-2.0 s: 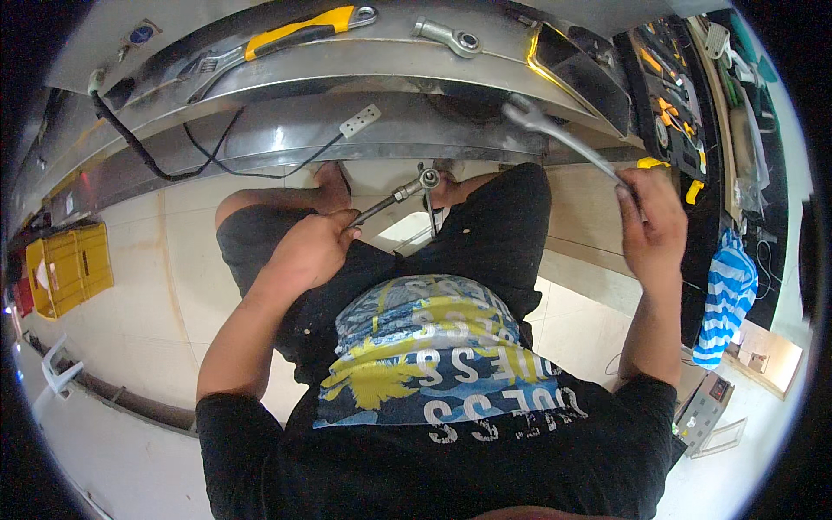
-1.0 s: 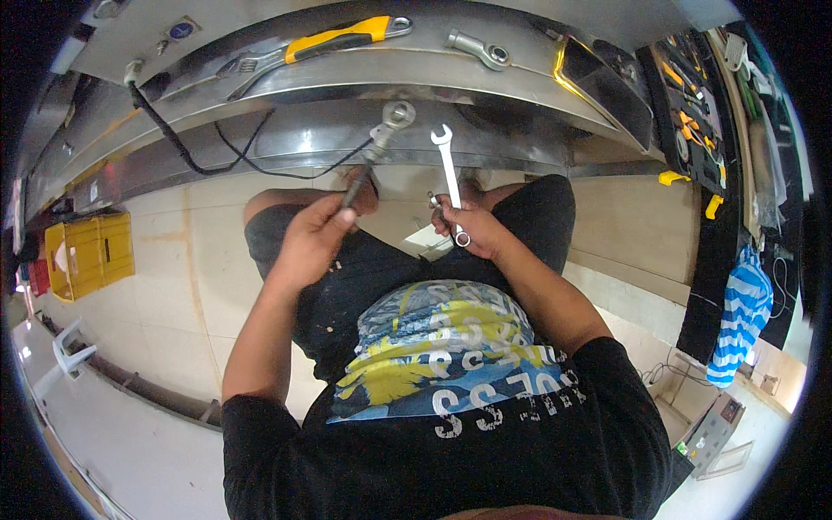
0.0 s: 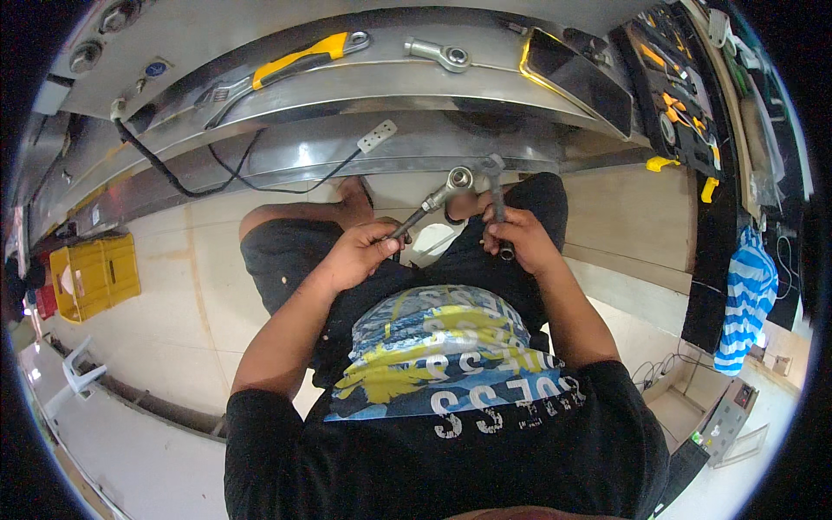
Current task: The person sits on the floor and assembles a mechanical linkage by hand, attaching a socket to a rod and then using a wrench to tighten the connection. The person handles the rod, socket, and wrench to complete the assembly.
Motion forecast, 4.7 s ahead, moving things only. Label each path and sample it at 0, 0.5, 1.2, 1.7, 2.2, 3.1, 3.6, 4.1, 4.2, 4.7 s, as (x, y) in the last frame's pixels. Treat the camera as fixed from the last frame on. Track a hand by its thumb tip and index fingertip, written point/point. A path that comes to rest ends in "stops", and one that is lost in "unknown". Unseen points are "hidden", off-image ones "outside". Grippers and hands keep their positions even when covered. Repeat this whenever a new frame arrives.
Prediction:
threaded rod with rod-end bearing: (413, 217) (410, 216) (424, 222) (414, 201) (415, 194) (403, 185) (404, 187) (400, 184) stops
small silver combination wrench: (499, 208) (491, 202) (472, 206) (459, 209) (461, 204) (449, 206) (447, 212) (448, 205) (448, 205) (445, 212)
left hand: (400, 243)/(405, 245) (396, 243)/(400, 244) (401, 249)/(404, 244) (402, 222)/(400, 218) (402, 215)/(399, 212) (384, 207)/(384, 205) (388, 209)/(387, 206) (385, 208)/(384, 204) stops
right hand: (489, 226)/(484, 219) (493, 211)/(486, 205) (461, 211)/(456, 206) (458, 205)/(448, 204) (457, 196)/(452, 194) (443, 202)/(439, 194) (449, 198)/(443, 185) (443, 196)/(434, 181) (442, 195)/(433, 180) (440, 208)/(434, 188)

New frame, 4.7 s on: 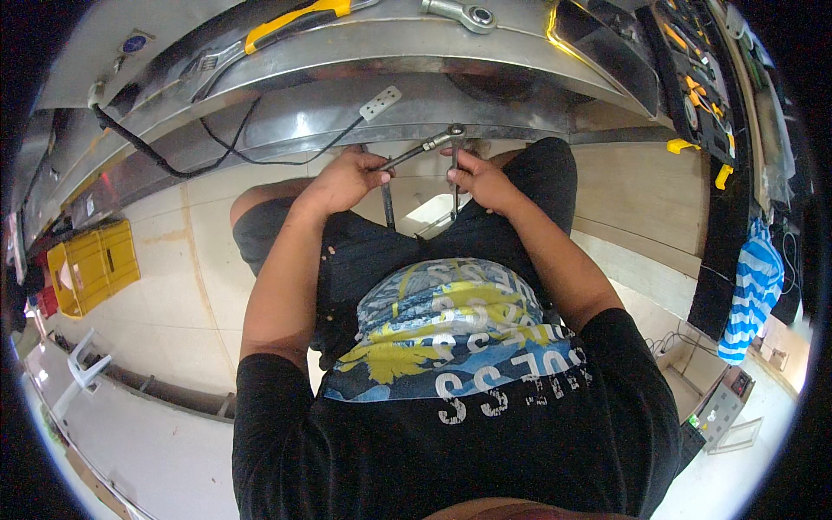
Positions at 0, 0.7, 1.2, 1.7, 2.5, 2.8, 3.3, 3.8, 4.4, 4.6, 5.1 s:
threaded rod with rod-end bearing: (406, 156) (408, 161) (407, 162) (404, 162) (402, 165) (401, 167) (401, 168) (396, 172) stops
large silver combination wrench: (387, 205) (387, 205) (390, 210) (405, 199) (482, 215) (451, 201) (432, 196) (429, 210) (429, 210) (425, 216) (423, 227)
small silver combination wrench: (455, 182) (458, 183) (458, 181) (455, 173) (451, 202) (451, 203) (451, 202) (451, 205) stops
left hand: (388, 178)/(391, 173) (385, 185)/(383, 175) (383, 183)/(384, 175) (382, 186)/(381, 184) (384, 184)/(382, 179) (382, 185)/(383, 178) (385, 186)/(387, 182) (377, 188)/(378, 180) (377, 189)/(374, 187) stops
right hand: (450, 178)/(443, 157) (469, 166)/(468, 157) (387, 209)/(385, 194) (400, 189)/(393, 190) (506, 219)/(483, 193) (484, 193)/(455, 171) (469, 191)/(464, 180) (468, 199)/(445, 171) (485, 218)/(464, 191) (479, 224)/(463, 199) (474, 236)/(463, 209)

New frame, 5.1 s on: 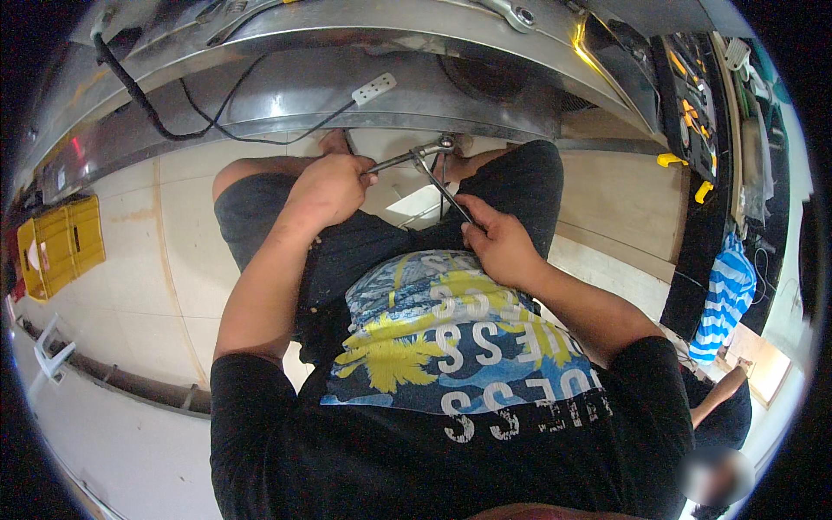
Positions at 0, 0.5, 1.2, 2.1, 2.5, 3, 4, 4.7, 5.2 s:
threaded rod with rod-end bearing: (393, 161) (390, 159) (395, 160) (391, 158) (384, 157) (394, 159) (372, 172) (392, 163) (390, 163)
large silver combination wrench: (459, 208) (455, 204) (464, 197) (447, 203) (439, 201) (455, 202) (461, 210) (453, 210) (449, 209)
small silver combination wrench: (441, 198) (436, 175) (440, 192) (439, 175) (429, 169) (441, 177) stops
left hand: (372, 178)/(369, 174) (367, 175)/(362, 173) (377, 178)/(370, 180) (369, 175)/(364, 174) (361, 172)/(355, 173) (373, 177)/(367, 177) (340, 135)/(346, 153) (373, 175)/(372, 185) (367, 180)/(368, 181)
right hand: (467, 228)/(458, 200) (462, 224)/(451, 199) (468, 214)/(455, 187) (455, 219)/(443, 198) (446, 217)/(435, 199) (451, 214)/(451, 208) (458, 221)/(455, 201) (455, 226)/(452, 205) (451, 226)/(447, 207)

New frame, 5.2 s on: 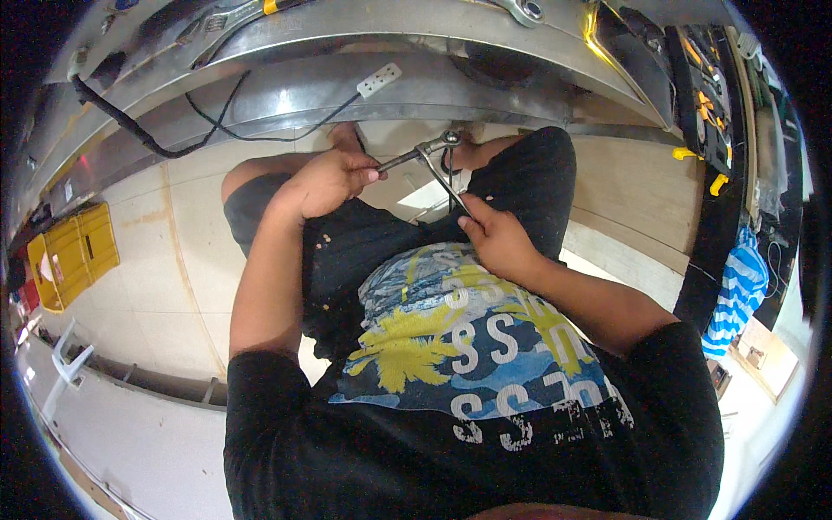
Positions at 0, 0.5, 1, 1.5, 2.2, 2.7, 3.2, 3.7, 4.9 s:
threaded rod with rod-end bearing: (399, 160) (396, 160) (392, 160) (391, 160) (395, 164) (418, 200) (421, 223) (419, 232) (418, 178)
large silver combination wrench: (460, 204) (457, 204) (455, 205) (451, 208) (506, 238) (599, 79) (610, 78) stops
small silver combination wrench: (451, 175) (448, 175) (447, 174) (446, 174) (446, 178) (466, 196) (461, 209) hidden (483, 169)
left hand: (376, 178)/(377, 178) (373, 179)/(374, 179) (369, 178)/(371, 175) (369, 176)/(367, 179) (377, 186)/(369, 183) (399, 226)/(394, 210) (403, 252)/(401, 233) (404, 256)/(402, 237) (399, 219)/(398, 195)
right hand: (463, 222)/(458, 202) (461, 222)/(455, 203) (458, 220)/(453, 202) (456, 222)/(450, 203) (511, 252)/(495, 226) (595, 129)/(595, 86) (595, 173)/(599, 148) (469, 191)/(466, 195) (474, 109)/(462, 115)

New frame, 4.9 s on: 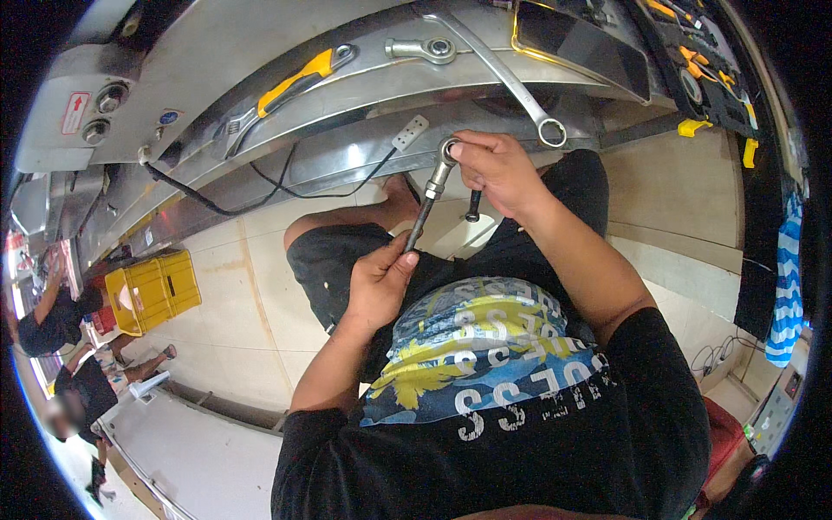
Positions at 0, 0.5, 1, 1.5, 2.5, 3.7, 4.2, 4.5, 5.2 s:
threaded rod with rod-end bearing: (422, 217) (421, 215) (418, 214) (419, 216) (419, 218) (423, 219) (420, 206) (422, 211) (398, 234)
small silver combination wrench: (474, 200) (485, 209) (473, 216) (476, 211) (489, 215) (481, 212) (481, 227) (473, 230) (478, 215)
left hand: (415, 255)/(416, 235) (416, 252)/(414, 231) (412, 254)/(420, 236) (416, 255)/(420, 237) (414, 256)/(415, 236) (408, 248)/(419, 233) (428, 206)/(426, 200) (426, 207)/(439, 217) (410, 200)/(413, 179)
right hand: (452, 148)/(447, 155) (443, 153)/(441, 150) (445, 157)/(439, 156) (440, 157)/(435, 153) (443, 156)/(438, 159) (449, 168)/(436, 161) (435, 193)/(433, 175) (438, 194)/(424, 191) (467, 231)/(459, 225)

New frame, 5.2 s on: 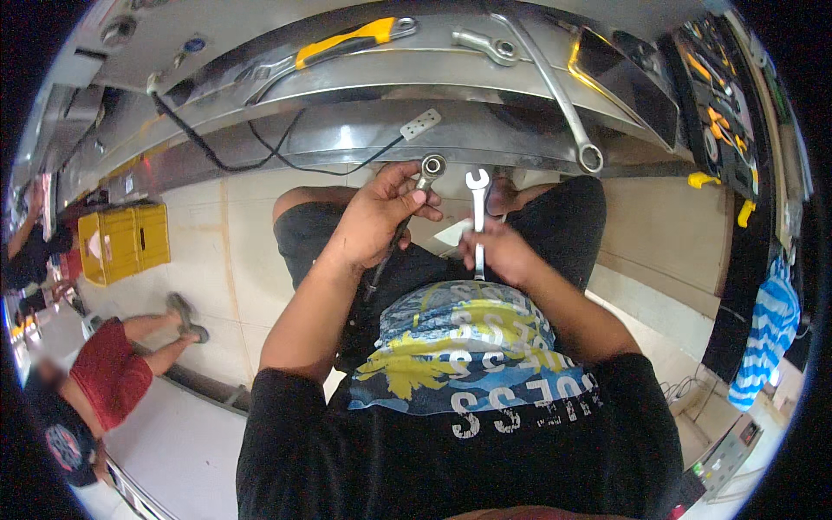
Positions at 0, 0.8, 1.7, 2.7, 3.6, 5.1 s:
threaded rod with rod-end bearing: (404, 224) (378, 225) (382, 231) (391, 232) (420, 225) (449, 205)
small silver combination wrench: (478, 218) (491, 201) (510, 215) (481, 207) (458, 153) (472, 129)
left hand: (425, 191)/(428, 170) (403, 190)/(404, 165) (408, 200)/(413, 178) (410, 195)/(418, 175) (425, 229)/(433, 221) (443, 222)/(442, 193)
right hand: (465, 232)/(457, 225) (493, 234)/(490, 203) (495, 244)/(495, 209) (481, 244)/(481, 215) (440, 210)/(436, 179) (465, 198)/(479, 150)

